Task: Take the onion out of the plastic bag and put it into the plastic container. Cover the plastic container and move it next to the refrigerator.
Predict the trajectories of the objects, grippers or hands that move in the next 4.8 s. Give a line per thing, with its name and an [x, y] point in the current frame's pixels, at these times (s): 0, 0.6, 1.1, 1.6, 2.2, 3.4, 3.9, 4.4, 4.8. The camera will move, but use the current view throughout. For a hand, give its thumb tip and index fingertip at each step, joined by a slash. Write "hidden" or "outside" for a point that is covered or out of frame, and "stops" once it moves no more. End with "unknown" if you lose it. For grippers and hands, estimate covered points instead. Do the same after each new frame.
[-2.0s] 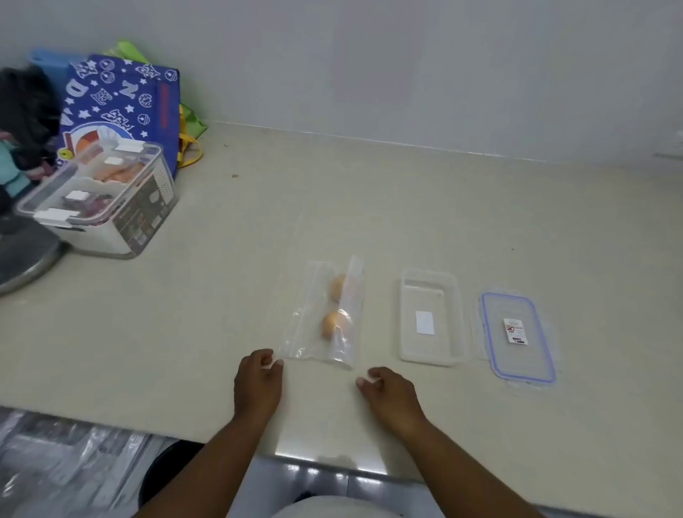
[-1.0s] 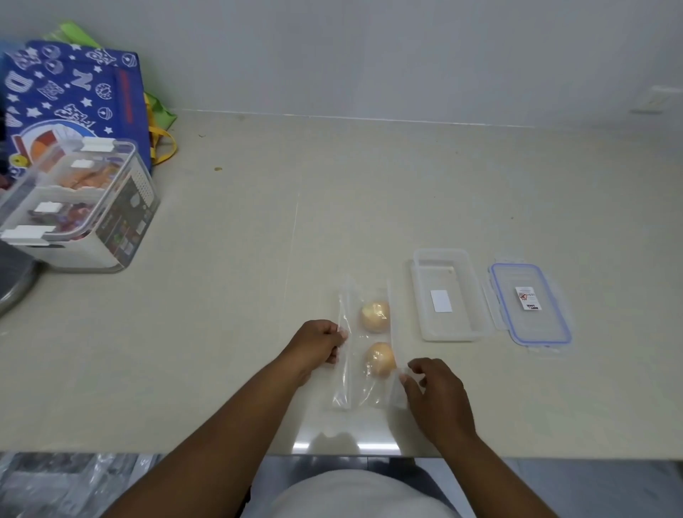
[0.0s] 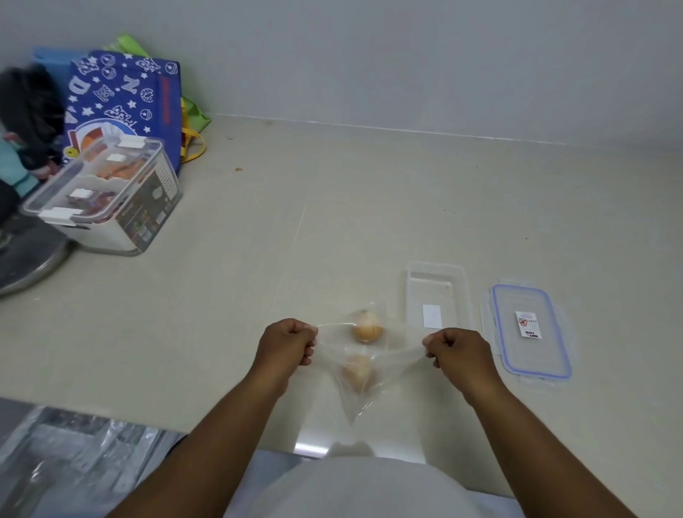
clear plastic bag: [365, 358] [367, 363] [375, 355] [378, 357] [370, 363] [374, 356] [356, 354] [314, 355] [315, 341]
golden brown onion: [359, 372] [363, 377] [419, 300] [428, 329] stops
onion with green patch: [367, 328] [373, 324] [373, 324] [373, 324] [366, 331] [426, 298] [431, 301] stops
left hand: [314, 331]/[314, 337] [343, 341]/[336, 338] [339, 334]/[334, 333] [343, 334]/[339, 335] [345, 335]/[341, 336] [339, 335]/[336, 336] [328, 328]/[328, 334] [293, 374]/[268, 347] [304, 389]/[295, 357]
right hand: [432, 339]/[423, 349] [370, 376]/[359, 368] [416, 319]/[414, 279] [427, 342]/[421, 311] [374, 345]/[368, 321] [419, 309]/[428, 287] [381, 369]/[376, 347] [349, 398]/[345, 359] [333, 397]/[334, 353]

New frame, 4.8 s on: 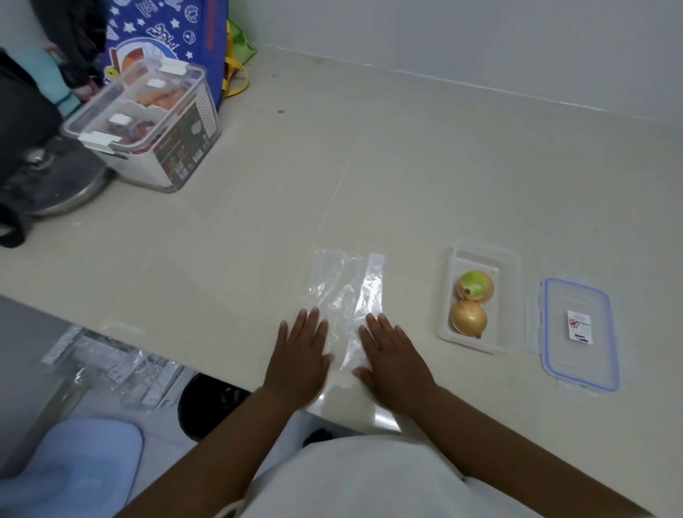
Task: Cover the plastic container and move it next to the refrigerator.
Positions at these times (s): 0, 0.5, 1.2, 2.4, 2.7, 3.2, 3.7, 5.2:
clear plastic bag: [344, 308] [344, 272] [332, 269] stops
blue-rimmed container lid: [579, 333] [579, 333] [579, 333] [552, 320] [492, 292] [482, 296] stops
left hand: [328, 354]/[321, 320] [323, 303]/[320, 274] [553, 351]/[551, 325] [513, 309]/[496, 288] [468, 289]/[437, 266] [457, 292]/[430, 262] [471, 291]/[445, 282] [465, 287]/[454, 279]
right hand: [356, 367]/[363, 323] [345, 324]/[358, 284] [592, 381]/[610, 368] [588, 340]/[600, 354] [520, 308]/[541, 309] [510, 311]/[543, 298] [501, 304]/[524, 305] [504, 305]/[513, 297]

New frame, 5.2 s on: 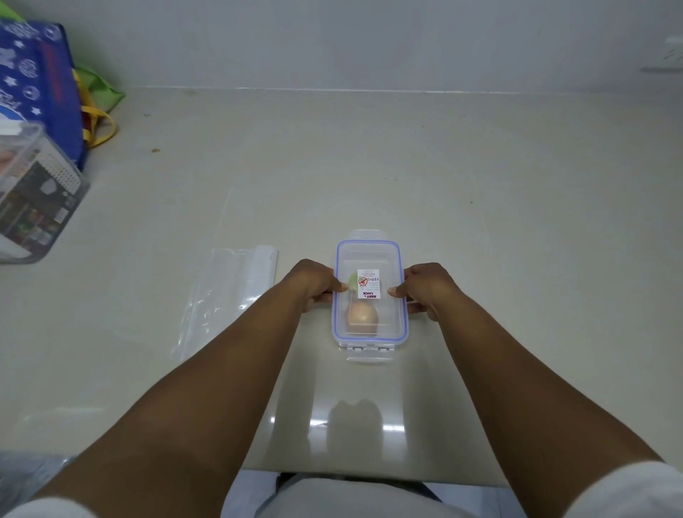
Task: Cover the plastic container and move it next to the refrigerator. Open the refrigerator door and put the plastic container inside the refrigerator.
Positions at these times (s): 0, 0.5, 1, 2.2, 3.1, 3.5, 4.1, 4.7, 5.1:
golden brown onion: [362, 316] [362, 316] [362, 316] [377, 346] [382, 349] stops
onion with green patch: [361, 284] [361, 284] [361, 284] [338, 341] [341, 342] [339, 339] [334, 342] stops
clear plastic container: [369, 299] [370, 298] [370, 298] [355, 338] [355, 339] [357, 336] [349, 340] stops
blue-rimmed container lid: [369, 292] [370, 290] [370, 291] [355, 329] [355, 330] [357, 327] [352, 330] stops
left hand: [348, 288]/[340, 282] [359, 277]/[335, 280] [352, 276]/[335, 278] [312, 317]/[294, 322] [310, 317]/[297, 322] [311, 317]/[297, 323] [306, 352]/[298, 372] outside outside
right hand: [389, 296]/[396, 286] [387, 289]/[401, 279] [387, 289]/[400, 288] [367, 292]/[362, 276] [400, 335]/[420, 339] [403, 328]/[412, 338] [417, 387]/[433, 380] outside unknown

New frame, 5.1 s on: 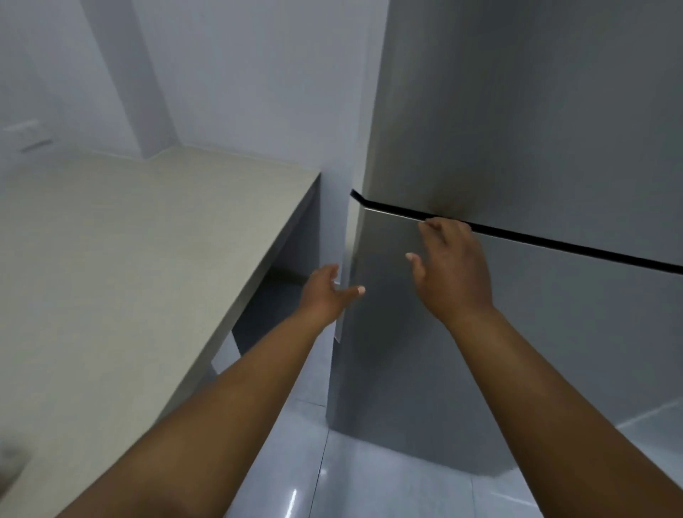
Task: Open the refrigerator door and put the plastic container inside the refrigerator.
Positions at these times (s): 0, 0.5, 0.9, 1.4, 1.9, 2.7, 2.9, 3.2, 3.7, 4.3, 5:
gray lower refrigerator door: [502, 347] [508, 351] [508, 367] [522, 427] outside outside outside outside stops
left hand: [365, 285]/[339, 265] [372, 266]/[352, 254] [365, 307]/[343, 294] outside/[368, 499] outside outside outside outside outside outside outside
right hand: [416, 253]/[428, 226] [421, 253]/[427, 220] [404, 277]/[429, 252] [394, 468]/[518, 426] outside unknown

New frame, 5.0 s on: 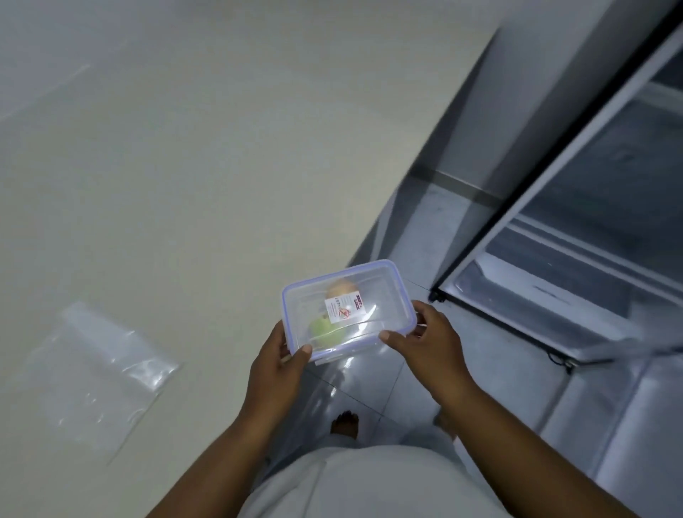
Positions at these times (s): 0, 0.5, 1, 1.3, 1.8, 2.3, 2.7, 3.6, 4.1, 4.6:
golden brown onion: [343, 294] [602, 344] [658, 325] [639, 272] [619, 228] [631, 227] stops
onion with green patch: [327, 331] [555, 353] [611, 303] [604, 264] [597, 224] [604, 215] stops
clear plastic container: [349, 316] [576, 356] [625, 309] [616, 266] [603, 228] [605, 221] stops
blue-rimmed container lid: [348, 308] [585, 350] [634, 302] [623, 261] [609, 223] [613, 215] stops
gray lower refrigerator door: [630, 443] [630, 443] [630, 443] [630, 443] [630, 443] [630, 443] [630, 443] outside outside outside
left hand: [315, 346]/[315, 318] [511, 358]/[521, 329] [578, 303]/[581, 283] [578, 265]/[585, 252] [577, 221]/[571, 215] [574, 225]/[558, 213] [607, 309]/[597, 288] outside outside outside
right hand: [389, 335]/[408, 308] [587, 398]/[609, 384] [629, 336]/[651, 331] [620, 289]/[636, 288] [617, 237]/[629, 244] [614, 249]/[637, 249] [641, 330]/[669, 327] unknown

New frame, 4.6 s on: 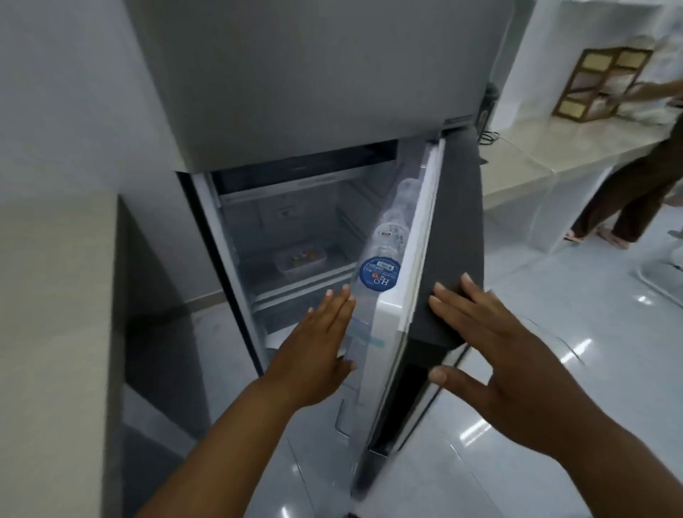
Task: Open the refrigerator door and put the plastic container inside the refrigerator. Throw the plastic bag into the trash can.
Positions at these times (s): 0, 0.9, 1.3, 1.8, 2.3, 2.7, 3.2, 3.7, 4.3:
gray lower refrigerator door: [406, 310] [329, 238] [321, 227] [260, 247] hidden hidden hidden hidden hidden
left hand: [352, 355]/[343, 291] [261, 276]/[215, 248] [247, 260]/[209, 234] [181, 393]/[139, 394] outside unknown
right hand: [423, 368]/[422, 294] [253, 257]/[245, 205] [253, 247]/[244, 200] [209, 377]/[182, 351] outside outside outside outside outside

